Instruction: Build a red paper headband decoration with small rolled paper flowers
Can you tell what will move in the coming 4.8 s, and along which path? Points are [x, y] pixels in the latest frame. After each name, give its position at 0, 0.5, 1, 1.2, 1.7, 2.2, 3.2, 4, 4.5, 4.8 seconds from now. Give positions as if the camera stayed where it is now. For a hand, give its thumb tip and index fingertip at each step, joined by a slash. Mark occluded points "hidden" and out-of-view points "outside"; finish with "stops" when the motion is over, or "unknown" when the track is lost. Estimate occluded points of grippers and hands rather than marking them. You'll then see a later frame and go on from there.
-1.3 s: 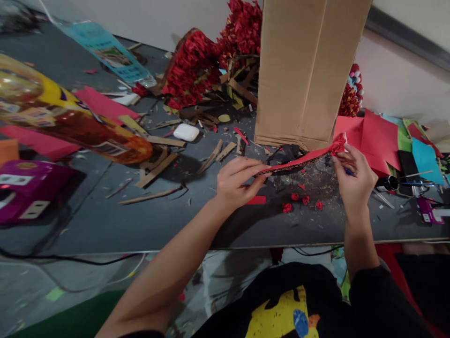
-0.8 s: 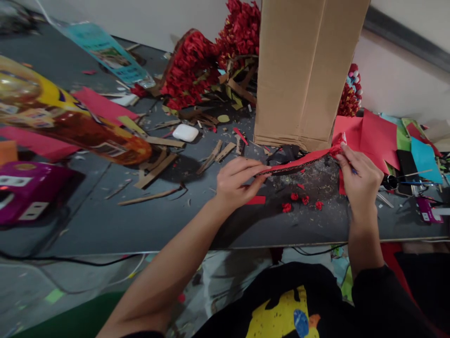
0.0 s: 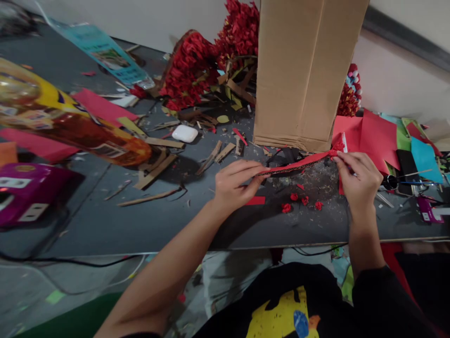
curved red paper headband strip: [301, 163] [301, 164] [300, 163] [300, 163] [300, 162] [300, 162] [296, 161] [279, 140] [299, 154] [302, 161]
blue hot glue gun: hidden hidden hidden hidden hidden hidden [355, 179] [352, 179] [377, 176] [377, 189]
left hand: [265, 173]/[269, 173] [266, 173]/[271, 173] [265, 172]/[269, 172] [265, 172]/[269, 172] [266, 172]/[270, 172] [266, 173]/[269, 173] [265, 167]/[264, 166] [254, 155]/[248, 150] [261, 166]/[263, 164] [265, 171]/[267, 170]
right hand: [337, 159]/[333, 154] [335, 160]/[331, 155] [334, 158]/[330, 153] [334, 158]/[329, 154] [333, 158]/[329, 154] [333, 158]/[329, 154] [359, 185]/[364, 175] [347, 191]/[349, 196] [367, 193]/[370, 186] [355, 191]/[368, 197]

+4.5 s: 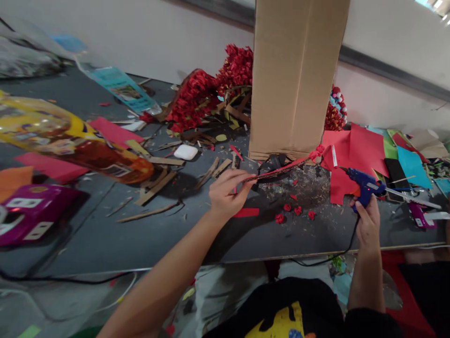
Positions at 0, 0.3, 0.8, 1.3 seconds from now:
curved red paper headband strip: [288, 166] [291, 173] stops
blue hot glue gun: [364, 183] [363, 196] [354, 188] [356, 189]
left hand: [253, 179]/[255, 177] [257, 183]/[260, 183] stops
right hand: [356, 200]/[359, 193] [342, 198]/[357, 203] [338, 194]/[348, 201] [341, 197]/[349, 200]

